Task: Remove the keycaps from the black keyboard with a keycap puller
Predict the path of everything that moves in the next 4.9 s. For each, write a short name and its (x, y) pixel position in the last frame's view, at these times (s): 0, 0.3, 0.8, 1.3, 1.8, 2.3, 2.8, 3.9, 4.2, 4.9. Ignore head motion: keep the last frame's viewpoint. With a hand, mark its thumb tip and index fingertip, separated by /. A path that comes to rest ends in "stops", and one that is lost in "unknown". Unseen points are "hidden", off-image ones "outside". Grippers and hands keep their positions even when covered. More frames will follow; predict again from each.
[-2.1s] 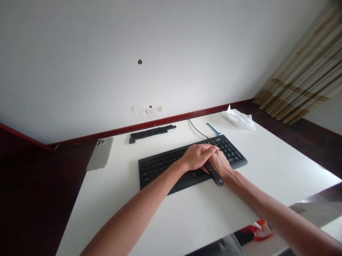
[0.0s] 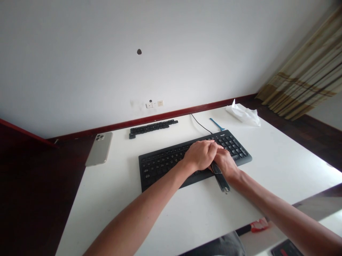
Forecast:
black keycap puller: (219, 176) (219, 176) (219, 176) (219, 175) (239, 160) (233, 118) (216, 128) stops
black keycap: hidden hidden hidden hidden hidden (195, 149) (168, 131) (170, 135) stops
left hand: (217, 143)/(225, 150) (216, 143)/(225, 150) (217, 143)/(224, 150) (217, 142)/(223, 151) (204, 134)/(210, 134) (199, 155)/(199, 154) (167, 133)/(168, 133) (162, 131)/(166, 132) (164, 132)/(165, 132) (170, 135)/(169, 134)
right hand: (206, 158)/(206, 164) (206, 158)/(207, 165) (205, 159)/(207, 165) (207, 159)/(209, 166) (214, 143)/(218, 152) (218, 110)/(212, 115) (202, 121)/(202, 124) stops

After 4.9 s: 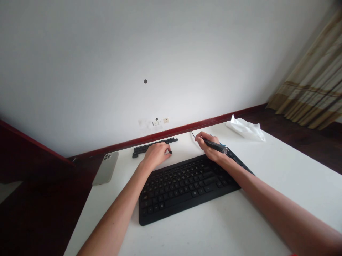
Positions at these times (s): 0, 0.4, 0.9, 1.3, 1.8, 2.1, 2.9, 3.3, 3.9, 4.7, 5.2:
black keycap puller: (212, 145) (212, 145) (212, 145) (212, 146) (212, 146) (212, 145) (212, 146) (212, 146) (212, 145) (212, 145) (213, 135)
black keycap: (170, 152) (169, 152) (169, 153) (166, 152) (167, 152) (171, 152) (171, 154) (171, 155) (173, 147) (170, 144) hidden
left hand: (170, 154)/(169, 153) (168, 153)/(168, 152) (168, 154)/(173, 153) (169, 154)/(172, 153) (169, 155)/(172, 154) (169, 154)/(174, 149) (176, 160)/(170, 155) (170, 157)/(170, 156) (171, 149)/(173, 148) (169, 146)/(171, 146) (193, 146)/(190, 143)
right hand: (197, 137)/(198, 143) (197, 138)/(199, 144) (196, 138)/(198, 144) (196, 138)/(198, 145) (196, 138)/(198, 145) (196, 138)/(198, 145) (195, 138)/(198, 145) (196, 138)/(199, 145) (196, 137)/(199, 144) (195, 138)/(198, 144) (204, 126)/(200, 142)

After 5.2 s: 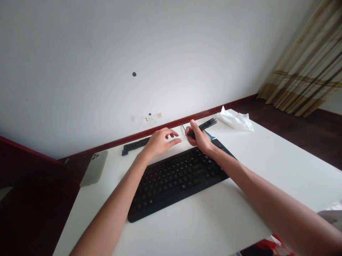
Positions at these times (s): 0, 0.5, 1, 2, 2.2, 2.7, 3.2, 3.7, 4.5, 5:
black keycap puller: (201, 128) (199, 130) (197, 130) (196, 131) (196, 130) (201, 124) (203, 124) (216, 136) (210, 142) (210, 142)
left hand: (181, 140)/(179, 137) (182, 142)/(181, 143) (177, 137)/(174, 142) (179, 139)/(175, 144) (180, 141)/(176, 146) (201, 166)/(195, 157) (212, 182)/(199, 160) (212, 181)/(200, 162) (206, 176)/(198, 162) (206, 179)/(195, 165)
right hand: (191, 119)/(188, 135) (187, 123)/(187, 135) (184, 126)/(184, 132) (185, 124)/(184, 134) (185, 124)/(184, 136) (191, 120)/(191, 126) (193, 122)/(192, 123) (204, 127)/(210, 137) (199, 135)/(207, 145) (199, 136)/(205, 145)

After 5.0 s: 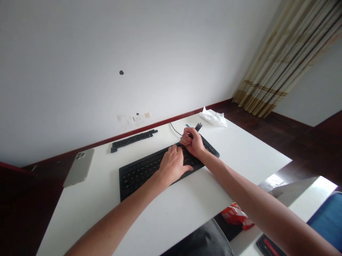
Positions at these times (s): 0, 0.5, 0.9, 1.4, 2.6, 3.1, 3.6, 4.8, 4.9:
black keycap puller: (193, 134) (193, 134) (190, 135) (186, 138) (184, 141) (191, 134) (197, 130) (189, 133) (188, 132)
black keycap: hidden hidden hidden hidden hidden hidden (183, 152) (157, 141) (157, 140)
left hand: (191, 167)/(182, 155) (188, 159)/(182, 152) (182, 153)/(182, 151) (184, 154)/(182, 153) (182, 154)/(184, 149) (183, 154)/(184, 148) (184, 154)/(184, 151) (157, 142)/(156, 143) (156, 142)/(156, 142)
right hand: (185, 129)/(189, 137) (183, 128)/(189, 136) (180, 131)/(188, 137) (176, 132)/(186, 142) (174, 140)/(184, 150) (179, 134)/(190, 143) (186, 128)/(194, 137) (181, 132)/(192, 139) (181, 133)/(191, 139)

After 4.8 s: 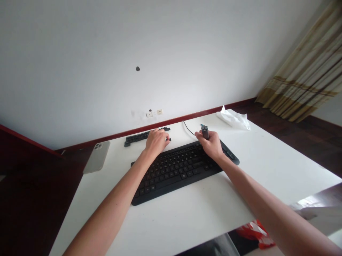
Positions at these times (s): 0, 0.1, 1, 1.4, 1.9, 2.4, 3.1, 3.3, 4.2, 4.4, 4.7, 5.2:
black keycap puller: (205, 134) (204, 133) (200, 133) (201, 134) (205, 133) (198, 138) (145, 153) (146, 151) (149, 150) (148, 151) (146, 154) (145, 159)
black keycap: (169, 139) (169, 139) (169, 130) stops
left hand: (169, 141)/(168, 141) (168, 140)/(168, 140) (168, 132)/(168, 132) (164, 134)/(165, 127) (141, 141)/(142, 140) (135, 154)/(138, 156) (132, 152)/(134, 157) (130, 154)/(133, 156) (138, 167)/(143, 177) (139, 171)/(144, 178) (136, 179)/(144, 178) (134, 183)/(143, 179)
right hand: (196, 133)/(208, 141) (196, 133)/(207, 141) (194, 135)/(206, 140) (194, 134)/(206, 141) (195, 133)/(204, 141) (184, 133)/(181, 142) (135, 170)/(140, 171) (137, 170)/(140, 169) (140, 170)/(144, 170) (141, 171)/(145, 170) (140, 174)/(143, 173) (140, 175)/(139, 176)

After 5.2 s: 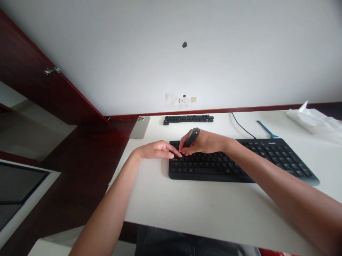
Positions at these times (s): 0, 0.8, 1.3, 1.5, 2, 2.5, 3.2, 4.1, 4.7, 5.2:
black keycap puller: (190, 140) (194, 163) (190, 181) (189, 178) (190, 179) (185, 173) (188, 169) (186, 167) (184, 171) (234, 136)
left hand: (176, 159)/(182, 158) (174, 151)/(175, 154) (174, 140)/(180, 141) (174, 145)/(183, 144) (179, 161)/(185, 157) (183, 162)/(182, 160) (189, 162)/(195, 148) (189, 165)/(202, 156) (188, 158)/(195, 144) (182, 162)/(183, 158)
right hand: (184, 154)/(180, 154) (191, 162)/(186, 169) (184, 168)/(181, 166) (182, 164)/(181, 162) (181, 165)/(184, 165) (184, 160)/(186, 161) (176, 169)/(176, 163) (171, 157)/(177, 168) (174, 160)/(178, 164) (220, 132)/(218, 137)

